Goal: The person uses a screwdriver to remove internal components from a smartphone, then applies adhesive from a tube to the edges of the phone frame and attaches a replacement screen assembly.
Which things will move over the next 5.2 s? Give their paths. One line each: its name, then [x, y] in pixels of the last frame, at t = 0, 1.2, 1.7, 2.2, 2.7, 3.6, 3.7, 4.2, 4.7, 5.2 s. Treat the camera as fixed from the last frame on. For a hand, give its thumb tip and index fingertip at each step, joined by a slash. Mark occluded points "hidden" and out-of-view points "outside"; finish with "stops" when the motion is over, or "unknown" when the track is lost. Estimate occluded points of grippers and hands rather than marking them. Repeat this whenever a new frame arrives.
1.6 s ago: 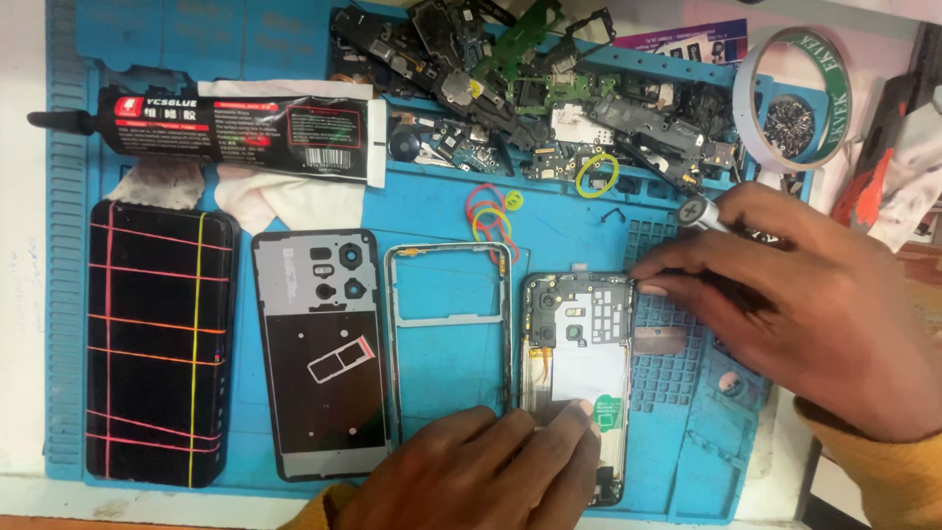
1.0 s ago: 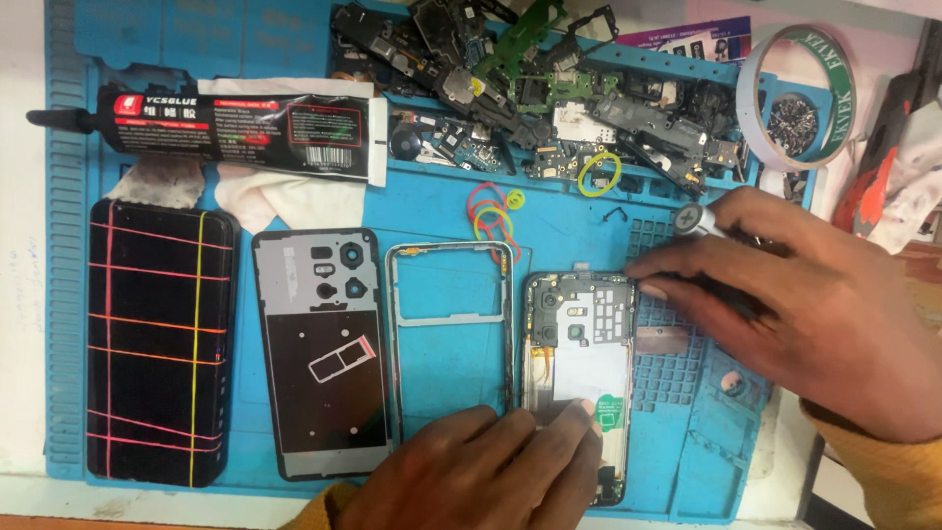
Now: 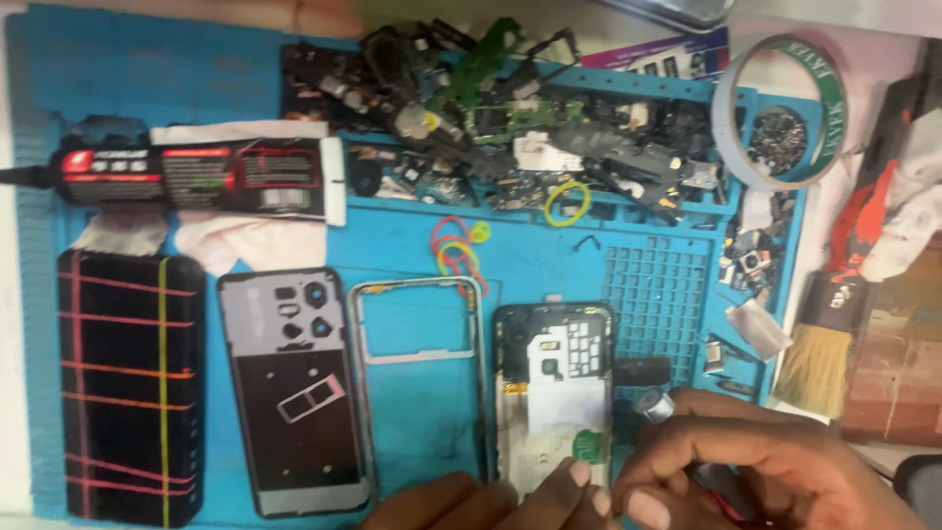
opened smartphone body: [552, 417] [552, 417] [552, 417] [552, 417] [552, 417] [552, 417] [575, 400] [620, 493] [476, 500] hidden
grey precision screwdriver: [689, 449] [684, 434] [724, 291] [712, 301] [724, 301] [757, 292] [752, 302] [739, 298] [728, 381] [680, 456]
silver phone frame: [422, 397] [422, 397] [422, 397] [422, 397] [422, 397] [422, 397] [422, 397] [425, 426] [436, 444] [437, 405]
left hand: [561, 494]/[552, 464] [574, 511]/[580, 451] [554, 503]/[566, 454] [560, 494]/[560, 456] [567, 494]/[561, 455] [620, 450]/[557, 323] [628, 430]/[562, 306] [679, 499]/[627, 427] outside outside
right hand: [638, 513]/[627, 489] [624, 479]/[620, 453] [654, 332]/[646, 310] [643, 332]/[637, 301] [651, 322]/[638, 283] [713, 330]/[710, 322] [699, 339]/[696, 322] [743, 346]/[732, 338] [719, 447]/[712, 420] [741, 502]/outside

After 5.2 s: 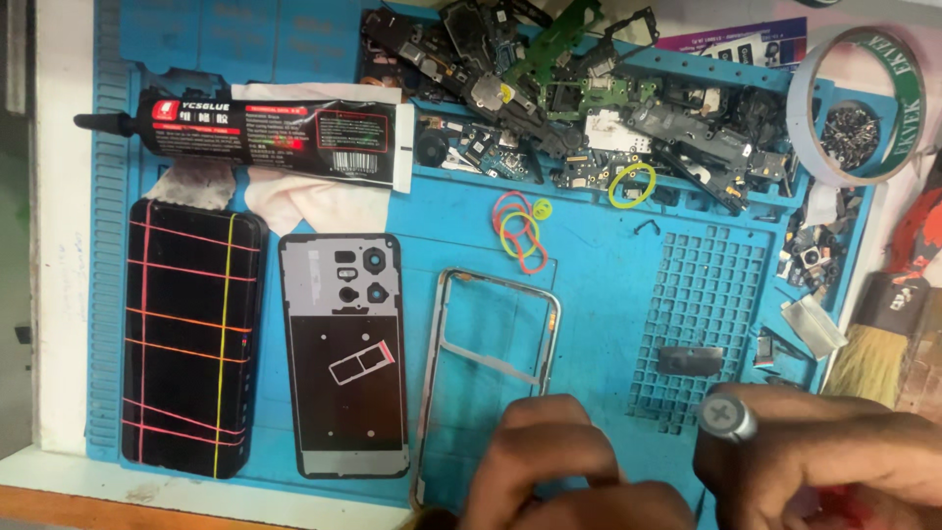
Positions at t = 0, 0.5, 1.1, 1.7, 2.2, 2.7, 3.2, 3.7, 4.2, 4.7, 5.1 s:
opened smartphone body: hidden hidden [614, 430] [615, 413] [625, 419] [614, 434] [605, 411] [606, 409] [601, 415] [623, 411] [632, 426]
grey precision screwdriver: [736, 442] [766, 463] [765, 370] [772, 381] [786, 384] [781, 381] [758, 373] [745, 375] [749, 377] [785, 349] [821, 321]
left hand: [674, 528]/[654, 506] outside/[691, 517] [730, 465]/[714, 420] [721, 480]/[704, 421] [747, 482]/[720, 424] [755, 493]/[719, 452] [714, 466]/[708, 406] [711, 462]/[703, 410] [696, 473]/[697, 422] [736, 464]/[724, 371] [723, 418]/[709, 355]
right hand: [806, 493]/outside [788, 522]/[788, 529] [747, 429]/[744, 415] [744, 449]/[730, 422] [733, 439]/[732, 426] [753, 463]/[758, 438] [782, 462]/[755, 429] [747, 446]/[736, 435] [737, 457]/[738, 434] [773, 425]/[768, 394] [754, 382]/[751, 349]

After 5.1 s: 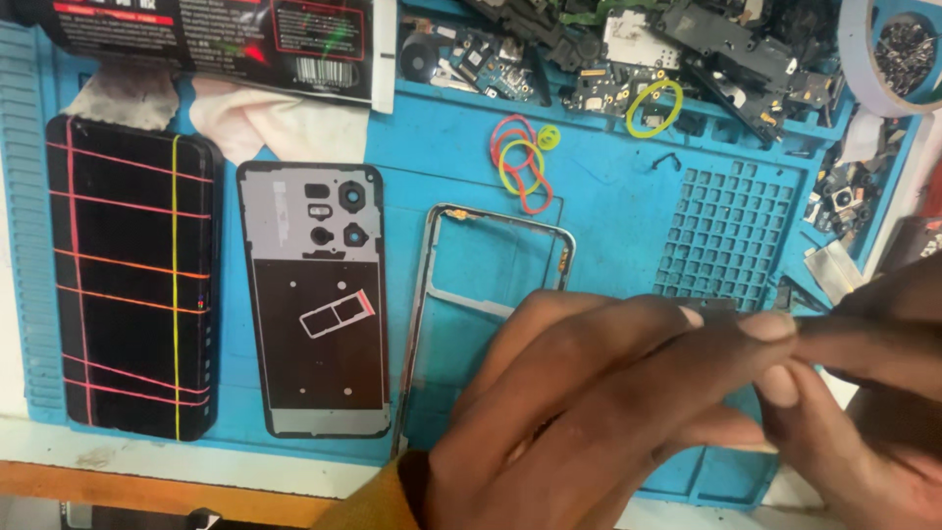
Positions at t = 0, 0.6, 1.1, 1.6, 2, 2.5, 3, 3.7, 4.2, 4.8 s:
opened smartphone body: [646, 425] [663, 451] [671, 433] [664, 438] [667, 420] [659, 420] [663, 414] [643, 373] [653, 421] [675, 381]
grey precision screwdriver: [851, 299] outside [940, 313] outside outside [920, 314] [899, 325] [800, 329] [851, 323] [895, 318]
left hand: [752, 416]/[749, 346] [741, 410]/[737, 299] [732, 399]/[707, 308] [729, 401]/[712, 303] [685, 352]/[716, 301] [661, 347]/[690, 289] [673, 345]/[699, 290] [712, 405]/[756, 380] [729, 410]/[752, 328] [713, 393]/[728, 297]
right hand: [765, 364]/[765, 328] [765, 334]/[756, 302] [739, 335]/[729, 301] [726, 395]/[747, 307] [747, 357]/[771, 297] [739, 337]/[750, 285] [723, 337]/[737, 293] [786, 368]/[750, 349] [790, 354]/[768, 321] [768, 318]/[774, 292]

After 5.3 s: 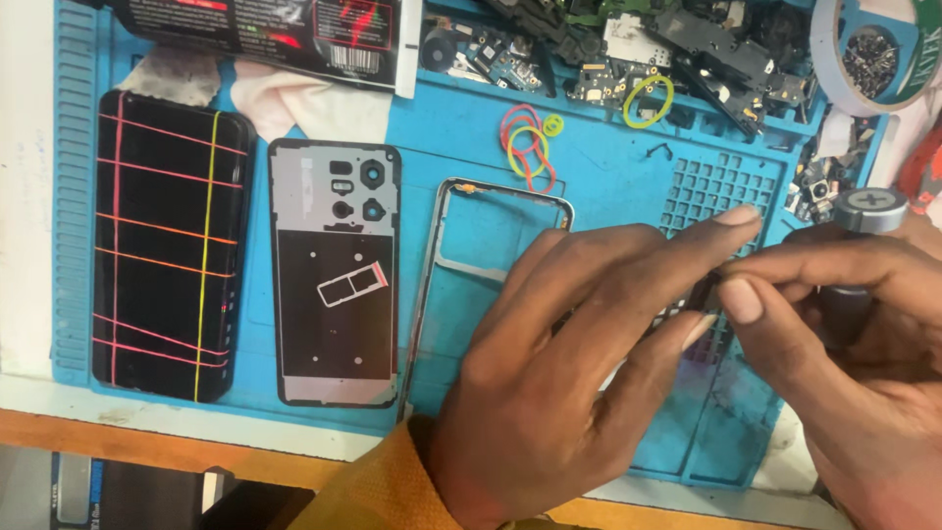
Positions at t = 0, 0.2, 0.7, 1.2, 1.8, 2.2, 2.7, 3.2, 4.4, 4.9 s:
opened smartphone body: [670, 314] [673, 316] [679, 315] [675, 311] [662, 314] [651, 318] [643, 317] [625, 318] stops
grey precision screwdriver: [851, 287] [834, 287] [873, 287] [879, 288] [861, 277] [816, 261] [818, 259] [849, 240] [780, 260] [788, 258]
left hand: [697, 320]/[717, 237] [707, 317]/[725, 235] [705, 322]/[723, 232] [703, 318]/[720, 230] [702, 315]/[693, 255] [693, 301]/[695, 255] [696, 301]/[687, 250] [686, 298]/[658, 232] [684, 302]/[668, 244] [689, 299]/[673, 247]
right hand: [738, 299]/[753, 283] [730, 290]/[739, 286] [746, 299]/[757, 274] [736, 294]/[758, 264] [735, 286]/[745, 265] [728, 265]/[717, 243] [731, 260]/[721, 241] [714, 275]/[723, 224] [725, 268]/[715, 240] [722, 274]/[721, 241]

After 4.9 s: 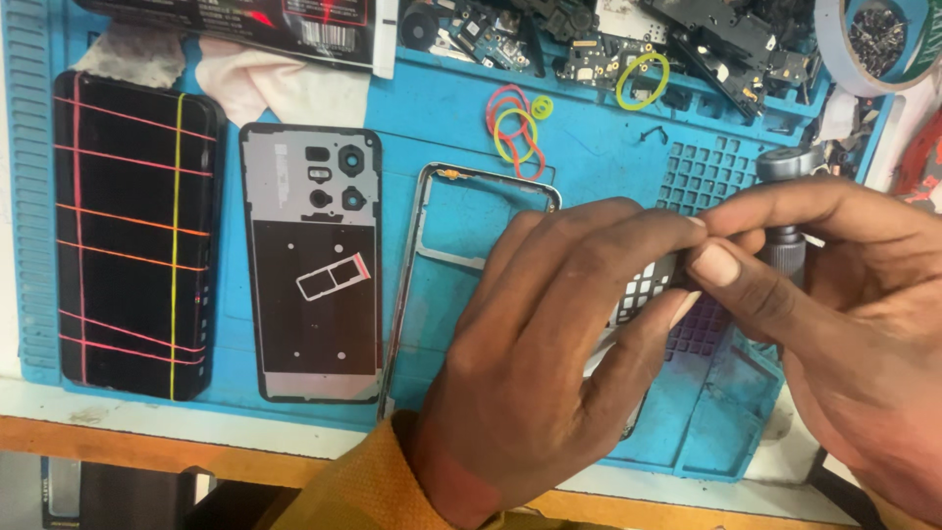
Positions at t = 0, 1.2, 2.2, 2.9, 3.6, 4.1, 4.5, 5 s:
opened smartphone body: [623, 312] [615, 316] [599, 314] [607, 331] [628, 353] [631, 361] [599, 316] [597, 319]
grey precision screwdriver: [784, 247] [820, 218] [731, 259] [768, 260] [765, 289] [776, 272] [855, 248] [845, 231]
left hand: [685, 294]/[668, 241] [678, 296]/[658, 235] [644, 283]/[643, 236] [707, 323]/[677, 262] [667, 316]/[669, 284] [687, 303]/[674, 268] [686, 296]/[657, 227] [686, 296]/[663, 227]
right hand: [717, 265]/[715, 231] [707, 240]/[700, 216] [686, 285]/[692, 249] [730, 286]/[710, 268] [727, 332]/[702, 302] [718, 302]/[702, 277] [728, 281]/[737, 225] [741, 241]/[730, 209]

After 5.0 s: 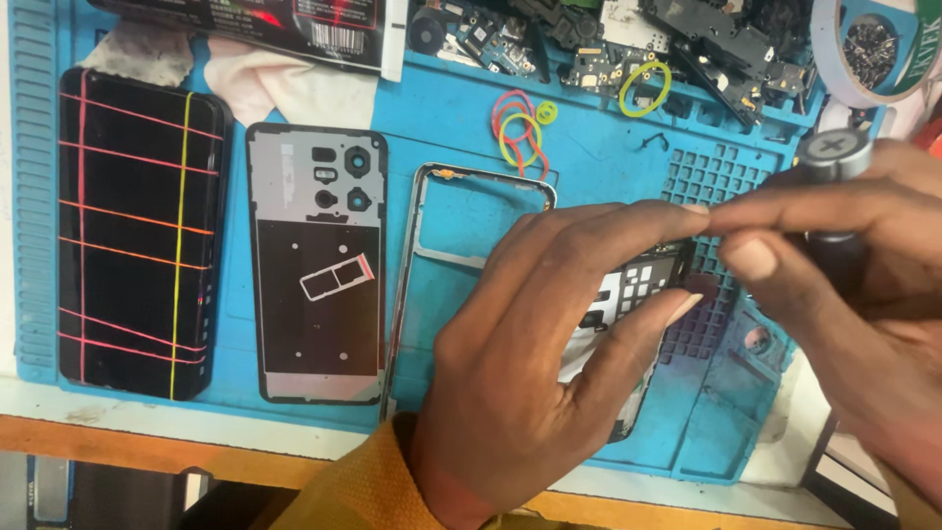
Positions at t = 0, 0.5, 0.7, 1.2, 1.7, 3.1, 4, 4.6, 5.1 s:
opened smartphone body: [601, 321] [605, 314] [606, 316] [603, 321] [605, 322] [598, 317] [621, 346] [635, 346] [637, 343]
grey precision screwdriver: [835, 238] [838, 251] [834, 265] [830, 248] [831, 253] [825, 242] [797, 261] [801, 266] [782, 266]
left hand: [686, 299]/[665, 232] [675, 289]/[668, 233] [672, 291]/[666, 231] [662, 295]/[659, 232] [666, 296]/[650, 226] [651, 288]/[639, 216] [675, 294]/[666, 243] [653, 289]/[671, 264] [650, 279]/[664, 256]
right hand: [735, 247]/[725, 217] [696, 272]/[721, 222] [687, 290]/[711, 231] [706, 269]/[735, 224] [715, 262]/[725, 200] [697, 246]/[714, 198] [722, 268]/[705, 254] [727, 280]/[704, 262] [718, 281]/[694, 271]

